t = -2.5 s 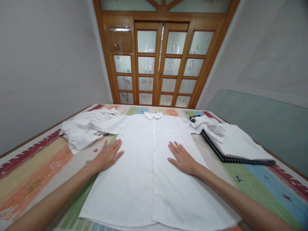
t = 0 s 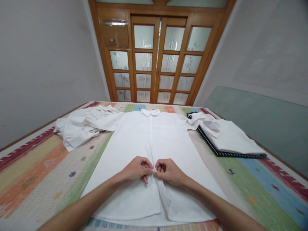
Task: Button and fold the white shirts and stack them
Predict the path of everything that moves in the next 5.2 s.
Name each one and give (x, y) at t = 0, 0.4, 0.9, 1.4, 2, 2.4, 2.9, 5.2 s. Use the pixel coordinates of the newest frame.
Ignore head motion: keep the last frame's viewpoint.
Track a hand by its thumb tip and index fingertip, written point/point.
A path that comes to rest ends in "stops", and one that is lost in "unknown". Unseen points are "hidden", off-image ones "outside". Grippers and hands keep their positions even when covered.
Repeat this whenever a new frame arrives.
left hand: (156, 172)/(152, 170) (156, 171)/(151, 172) (151, 172)/(150, 174) (151, 173)/(150, 174) (154, 172)/(146, 166) (150, 171)/(152, 171) (133, 154)/(133, 155) (101, 166)/(95, 163)
right hand: (155, 175)/(156, 174) (156, 173)/(155, 174) (155, 175)/(154, 174) (156, 174)/(154, 173) (154, 172)/(156, 174) (153, 170)/(153, 172) (153, 175)/(155, 173) (210, 175)/(218, 187)

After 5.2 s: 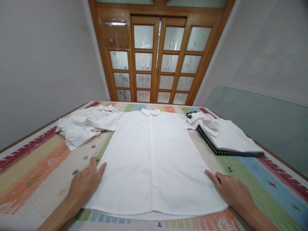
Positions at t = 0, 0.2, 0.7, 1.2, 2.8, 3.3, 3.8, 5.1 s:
white button-up collared shirt: (153, 151) (152, 151) (153, 151) (153, 151) (153, 148) (152, 149) hidden (152, 144)
left hand: (103, 164)/(97, 162) (101, 165)/(96, 162) (106, 158)/(103, 159) (135, 131)/(133, 127) (89, 115)/(73, 108) (100, 116)/(96, 114) unknown
right hand: (209, 173)/(217, 184) (209, 173)/(215, 182) (212, 171)/(210, 165) (159, 134)/(160, 131) unknown

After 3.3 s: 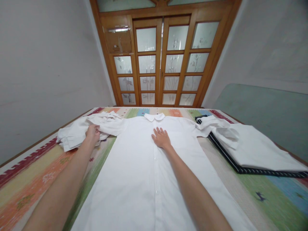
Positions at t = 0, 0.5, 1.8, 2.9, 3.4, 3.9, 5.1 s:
white button-up collared shirt: (156, 163) hidden (155, 157) (158, 159) (158, 160) (158, 160) (156, 156)

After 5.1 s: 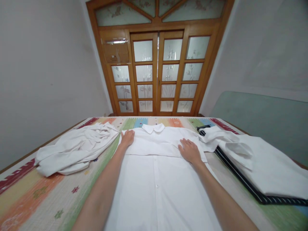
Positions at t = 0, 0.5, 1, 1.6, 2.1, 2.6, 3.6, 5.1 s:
left hand: (133, 132)/(135, 133) (132, 133)/(133, 134) (128, 129)/(127, 130) (125, 131)/(125, 133) (122, 130)/(121, 132) (120, 133)/(117, 132) (128, 135)/(127, 133) (111, 153)/(112, 153)
right hand: (180, 146)/(180, 141) (182, 142)/(187, 142) (189, 129)/(191, 135) (188, 135)/(188, 135) (190, 135)/(189, 133) unknown

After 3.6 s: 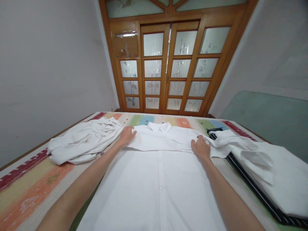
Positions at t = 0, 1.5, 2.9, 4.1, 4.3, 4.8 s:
white button-up collared shirt: (161, 176) (162, 182) stops
left hand: (134, 132)/(133, 130) (117, 149)/(118, 149) (134, 141)/(127, 136) (140, 137)/(134, 132) (141, 139)/(136, 134) (139, 140)/(135, 134)
right hand: (195, 140)/(198, 138) (198, 142)/(198, 137) (196, 144)/(191, 142) (177, 144)/(188, 137) (176, 146)/(186, 138) (181, 145)/(182, 140)

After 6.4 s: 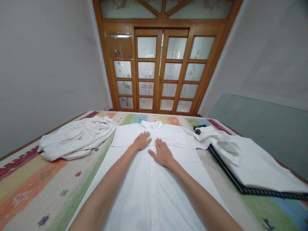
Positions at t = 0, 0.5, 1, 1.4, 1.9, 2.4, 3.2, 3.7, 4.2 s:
left hand: (150, 139)/(150, 134) (148, 138)/(148, 133) (152, 140)/(145, 132) (149, 138)/(142, 132) (156, 138)/(157, 134) (151, 137)/(154, 137) (145, 138)/(150, 136) (130, 138)/(134, 132) (129, 139)/(123, 134)
right hand: (149, 150)/(156, 140) (155, 147)/(160, 140) (164, 142)/(165, 136) (166, 143)/(172, 138) (165, 143)/(172, 138) (165, 143)/(172, 138) (169, 142)/(172, 138) (177, 143)/(178, 138) (177, 142)/(179, 139)

